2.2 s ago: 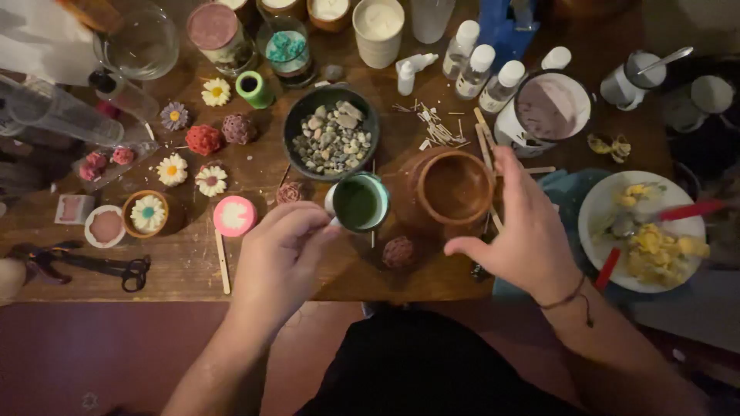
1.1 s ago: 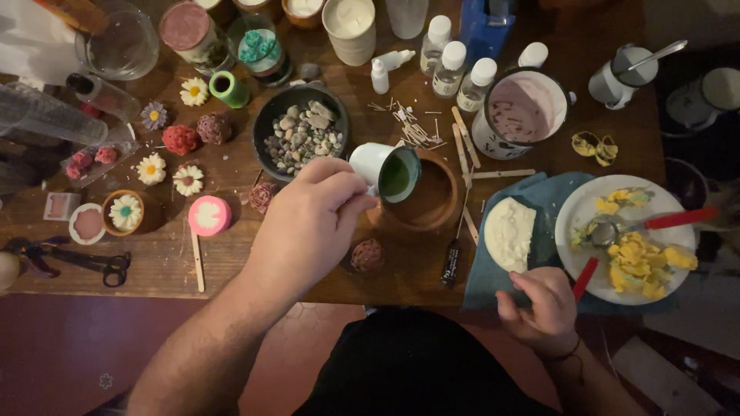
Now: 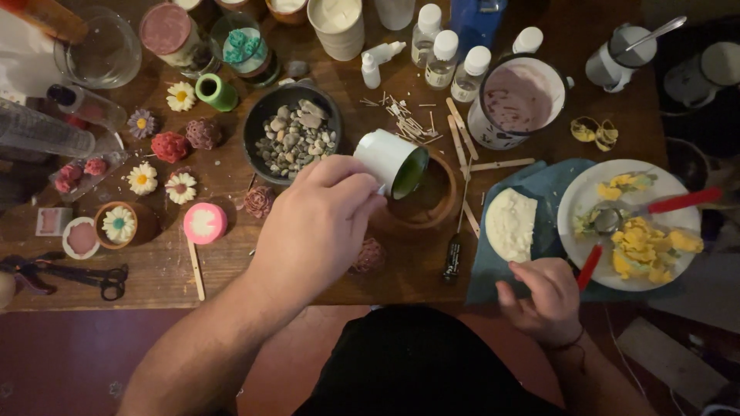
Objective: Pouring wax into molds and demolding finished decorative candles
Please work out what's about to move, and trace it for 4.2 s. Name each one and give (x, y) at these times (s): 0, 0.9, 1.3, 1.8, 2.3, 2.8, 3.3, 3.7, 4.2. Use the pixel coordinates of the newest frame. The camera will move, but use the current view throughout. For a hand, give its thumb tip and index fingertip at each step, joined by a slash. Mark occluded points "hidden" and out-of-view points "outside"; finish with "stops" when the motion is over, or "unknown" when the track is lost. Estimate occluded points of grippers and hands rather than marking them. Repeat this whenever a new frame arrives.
small white enamel mug: (392, 164) (377, 164) (399, 151) (437, 174) (431, 191) (421, 193) (435, 197) (462, 201) (454, 174)
left hand: (378, 200)/(369, 199) (366, 203)/(349, 209) (367, 205)/(369, 204) (403, 215)/(405, 215) (395, 247)/(393, 231) (387, 241)/(372, 246) (395, 253)/(392, 233) (422, 245)/(413, 241) (413, 214)/(410, 210)

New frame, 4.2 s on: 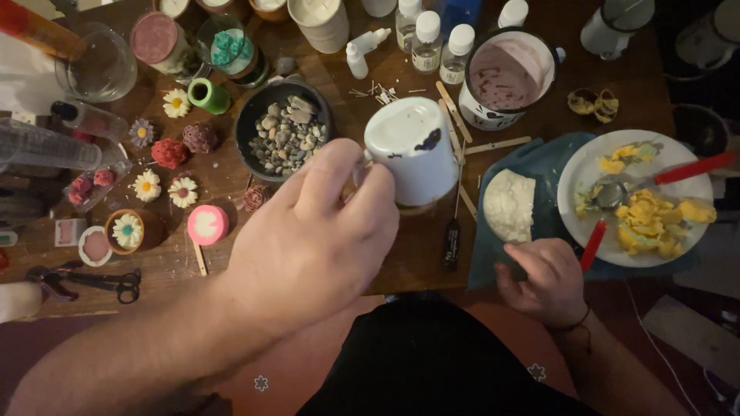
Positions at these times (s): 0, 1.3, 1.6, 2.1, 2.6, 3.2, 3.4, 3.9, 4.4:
small white enamel mug: (412, 151) (403, 157) (402, 156) (403, 157) (402, 157) (399, 165) (401, 162) (400, 158) (387, 141)
left hand: (371, 195)/(372, 191) (359, 202)/(364, 200) (360, 200)/(361, 201) (361, 198)/(365, 194) (361, 202)/(361, 202) (370, 209)/(365, 207) (364, 212)/(363, 210) (366, 199)/(365, 199) (364, 187)/(356, 205)

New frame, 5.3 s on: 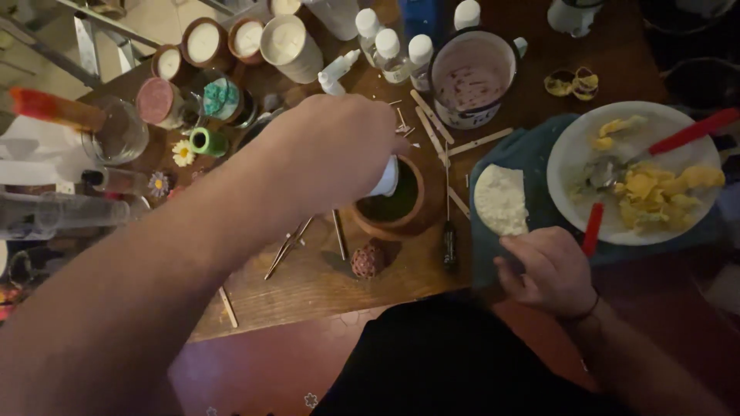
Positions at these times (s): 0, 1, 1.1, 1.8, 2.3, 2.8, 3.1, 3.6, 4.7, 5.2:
small white enamel mug: (387, 176) (350, 178) (345, 181) (365, 244) (361, 283) (505, 252) (613, 93) (654, 34) (633, 43) (633, 43)
left hand: (369, 155)/(382, 157) (371, 126)/(358, 157) (361, 125)/(351, 154) (319, 255)/(333, 250) (319, 307)/(331, 304) (477, 279)/(489, 292) (599, 123)/(596, 123) (636, 39)/(636, 46) (532, 315)/(520, 311) (417, 343)/(415, 333)
right hand: (498, 259)/(504, 240) (494, 254)/(501, 231) (497, 253)/(502, 231) (493, 244)/(497, 228) (492, 242)/(495, 226) (565, 303)/(561, 288) (706, 284)/(716, 264) outside (710, 287)/(706, 267) (560, 309)/(551, 289)

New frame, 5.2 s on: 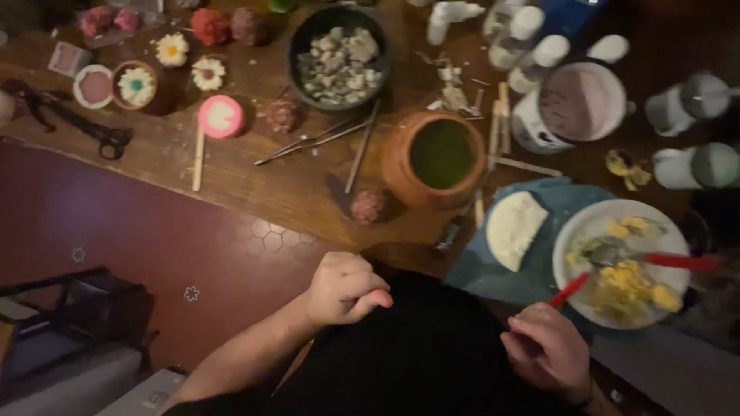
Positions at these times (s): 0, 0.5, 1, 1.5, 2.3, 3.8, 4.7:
dusky pink wax succulent candle: (369, 206) (369, 206) (369, 206) (371, 203) (368, 217) (425, 258) (439, 252)
left hand: (390, 301)/(385, 292) (347, 235)/(344, 210) (367, 236)/(364, 180) (362, 227)/(362, 181) (362, 244)/(357, 182) (399, 266)/(424, 250) (415, 257)/(427, 244)
right hand: (509, 335)/(514, 316) (475, 276)/(480, 261) (465, 277)/(486, 258) (459, 269)/(482, 252) (402, 257)/(417, 230) (411, 275)/(427, 236) (423, 268)/(444, 230)

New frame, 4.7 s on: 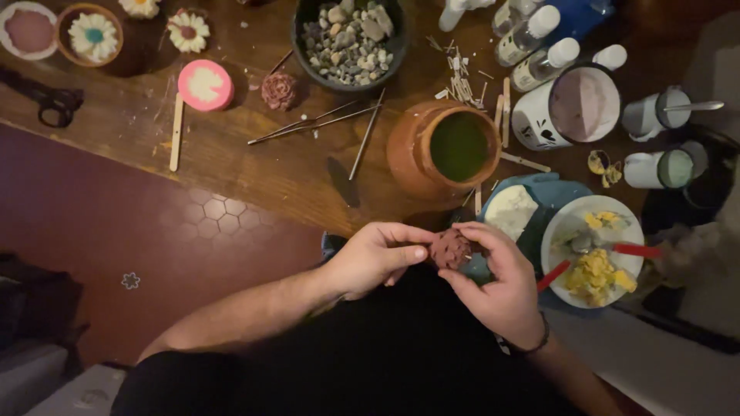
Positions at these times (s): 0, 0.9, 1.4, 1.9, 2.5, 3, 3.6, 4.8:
dusky pink wax succulent candle: (450, 248) (438, 244) (434, 244) (427, 245) stops
left hand: (424, 253)/(434, 239) (411, 247)/(426, 231) (413, 252)/(422, 232) (409, 253)/(420, 232) (409, 255)/(419, 234) (410, 257)/(417, 232) (415, 262)/(420, 229) (418, 265)/(425, 227)
right hand: (440, 266)/(463, 229) (427, 261)/(453, 224) (425, 261)/(446, 224) (418, 262)/(432, 225) (413, 263)/(428, 229) (416, 263)/(429, 227) (426, 264)/(435, 227) (427, 260)/(423, 232)

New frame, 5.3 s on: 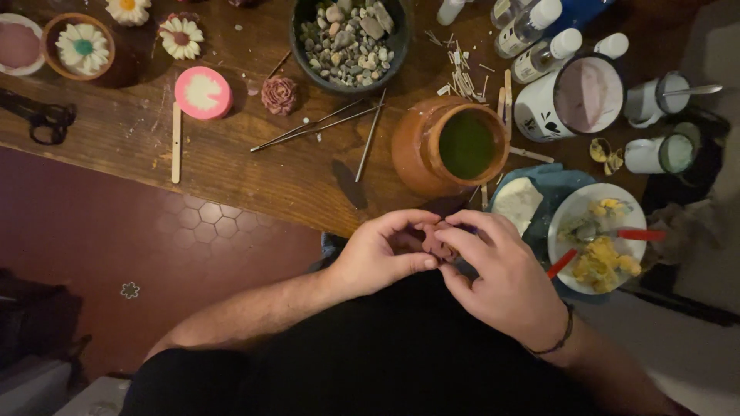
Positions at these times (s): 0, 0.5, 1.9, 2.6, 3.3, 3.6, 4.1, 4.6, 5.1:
dusky pink wax succulent candle: (439, 242) (440, 242) (506, 135) (495, 143) (488, 142) (488, 143) (485, 146) (491, 152) (428, 235)
left hand: (433, 265)/(438, 218) (426, 258)/(440, 218) (482, 142)/(497, 114) (475, 150)/(486, 126) (467, 146)/(474, 126) (465, 147)/(472, 128) (461, 149)/(469, 132) (468, 153)/(480, 137) (410, 243)/(422, 224)
right hand: (445, 258)/(435, 236) (442, 262)/(437, 225) (523, 143)/(529, 126) (506, 157)/(513, 135) (504, 153)/(507, 138) (498, 156)/(505, 139) (499, 159)/(502, 139) (504, 163)/(507, 144) (440, 245)/(440, 234)

